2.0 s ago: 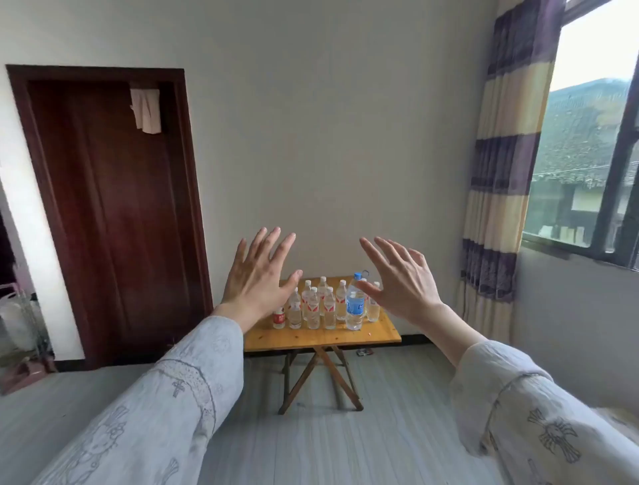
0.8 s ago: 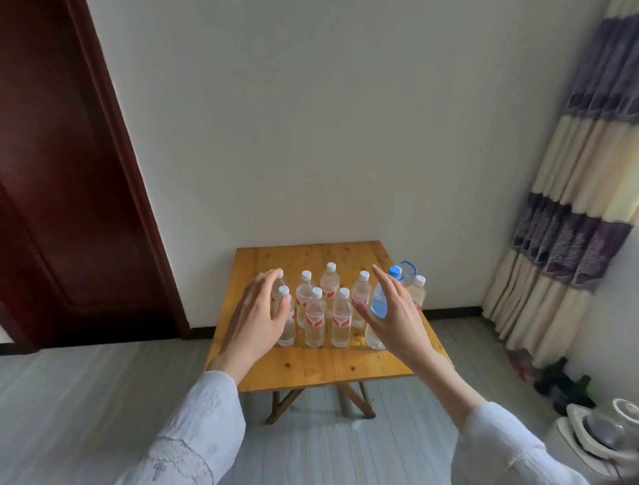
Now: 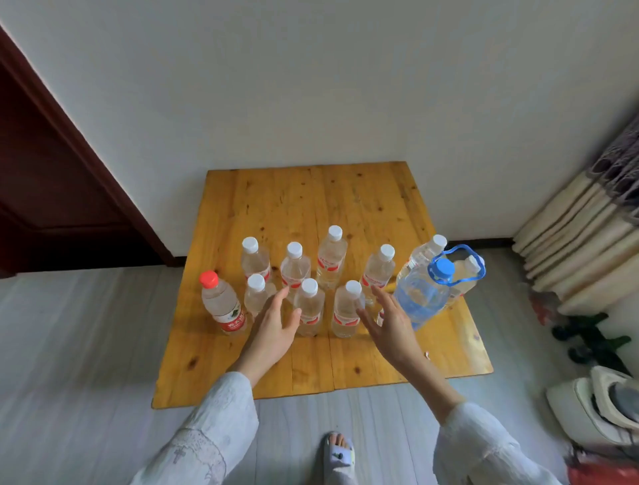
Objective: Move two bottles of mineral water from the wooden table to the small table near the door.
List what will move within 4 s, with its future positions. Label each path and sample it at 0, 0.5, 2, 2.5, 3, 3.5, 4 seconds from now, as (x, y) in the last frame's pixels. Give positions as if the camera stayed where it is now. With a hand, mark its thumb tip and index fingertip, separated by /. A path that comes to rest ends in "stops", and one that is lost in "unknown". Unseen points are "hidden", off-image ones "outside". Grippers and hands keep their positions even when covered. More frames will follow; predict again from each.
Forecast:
left hand: (300, 307)/(290, 281) (316, 289)/(310, 275) unknown
right hand: (357, 307)/(370, 280) (344, 297)/(350, 283) unknown

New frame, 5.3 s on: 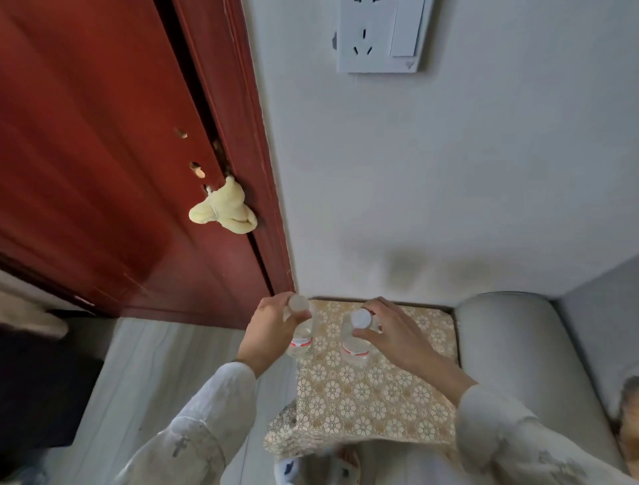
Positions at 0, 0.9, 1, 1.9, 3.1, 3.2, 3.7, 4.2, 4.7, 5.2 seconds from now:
white-capped water bottle with red label: (301, 328) (321, 284) (322, 284) (321, 290) stops
white-capped water bottle with red label: (356, 337) (340, 289) stops
left hand: (308, 307)/(304, 302) (325, 271)/(317, 266) (326, 271)/(316, 266) (257, 364)/(265, 358) unknown
right hand: (350, 329)/(358, 310) (337, 275)/(341, 269) (337, 275)/(342, 268) (310, 335)/(306, 330) unknown

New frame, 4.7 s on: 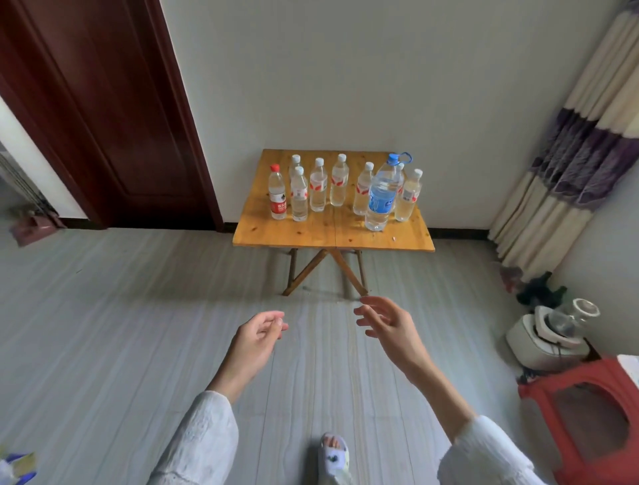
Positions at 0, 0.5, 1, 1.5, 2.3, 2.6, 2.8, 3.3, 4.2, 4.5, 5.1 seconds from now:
red-capped water bottle: (278, 194) (278, 194) (278, 194) (278, 194) (283, 188) (302, 184) (321, 200) (364, 340) hidden hidden hidden
white-capped water bottle with white and red label: (300, 196) (300, 196) (300, 196) (300, 196) (306, 198) (324, 207) (342, 229) (362, 420) hidden hidden hidden
left hand: (278, 319)/(287, 314) (279, 208)/(284, 207) (265, 174)/(266, 174) (276, 169)/(271, 165) (287, 166)/(287, 166) (311, 162)/(313, 162) (329, 179)/(338, 185) (383, 334)/(397, 332) unknown
right hand: (362, 306)/(357, 299) (331, 197)/(329, 197) (310, 177)/(312, 180) (300, 171)/(309, 167) (307, 178)/(314, 179) (330, 188)/(334, 184) (345, 208)/(353, 209) (375, 404)/(392, 422) unknown

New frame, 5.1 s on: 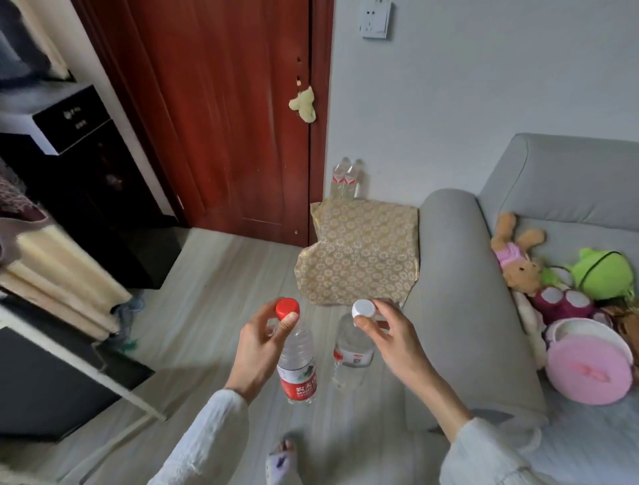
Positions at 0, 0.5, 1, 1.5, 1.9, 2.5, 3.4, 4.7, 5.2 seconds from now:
red-capped water bottle: (296, 353) (334, 191) (374, 144) (379, 147) (372, 153) (373, 153) (377, 139) hidden hidden
white-capped water bottle with white and red label: (354, 346) (367, 199) (398, 156) (397, 157) (384, 162) (380, 161) (388, 140) hidden hidden
left hand: (296, 311)/(297, 302) (337, 179)/(338, 176) (374, 144)/(371, 143) (376, 158)/(373, 156) (369, 165)/(367, 163) (370, 165)/(367, 162) (351, 164)/(349, 167) outside unknown
right hand: (354, 317)/(353, 307) (370, 188)/(371, 185) (396, 150)/(397, 150) (394, 161)/(395, 160) (383, 166)/(384, 166) (379, 165)/(381, 163) (369, 152)/(365, 158) outside unknown

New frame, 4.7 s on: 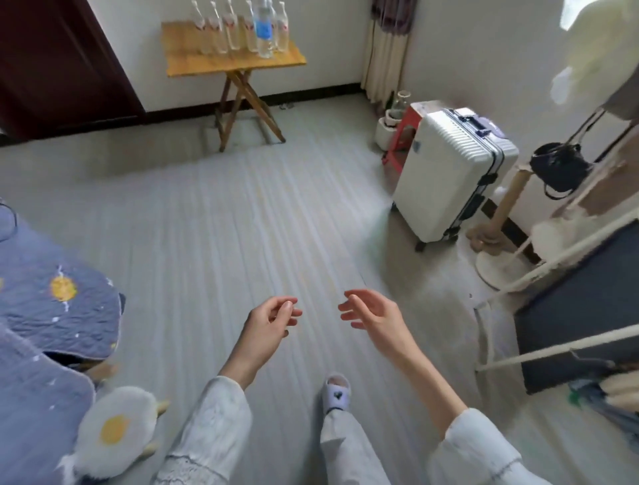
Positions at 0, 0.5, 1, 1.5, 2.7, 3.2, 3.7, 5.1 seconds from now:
white-capped water bottle with red label: (203, 29) (203, 29) (203, 29) (203, 29) (203, 29) (203, 27) (203, 30) (266, 55)
white-capped water bottle with red label: (218, 29) (218, 29) (218, 29) (218, 29) (218, 29) (218, 28) (218, 20) (260, 68)
left hand: (288, 301)/(300, 300) (259, 161)/(267, 159) (217, 86)/(223, 83) (222, 44)/(227, 43) (195, 6)/(195, 10) (199, 4)/(196, 6) (198, 5)/(196, 7) (269, 10)/(274, 25)
right hand: (349, 296)/(341, 296) (301, 145)/(296, 147) (252, 75)/(248, 78) (248, 33)/(246, 37) (215, 1)/(217, 5) (211, 10)/(216, 11) outside/(216, 5) (264, 30)/(264, 34)

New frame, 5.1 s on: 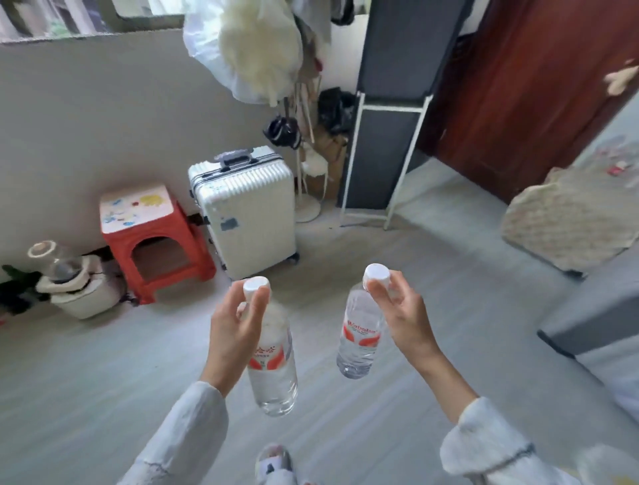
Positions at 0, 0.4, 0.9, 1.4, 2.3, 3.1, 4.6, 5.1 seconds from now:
white-capped water bottle with red label: (269, 350) (401, 233) (496, 180) (589, 151) outside outside outside outside
white-capped water bottle with red label: (362, 325) (473, 250) (555, 208) outside outside outside outside outside
left hand: (266, 289)/(270, 294) (423, 182)/(420, 193) (529, 140)/(521, 153) (621, 115)/(609, 129) outside outside outside (591, 140)/(587, 141)
right hand: (363, 280)/(364, 283) (504, 206)/(494, 214) (586, 174)/(584, 174) outside outside outside outside (611, 134)/(608, 137)

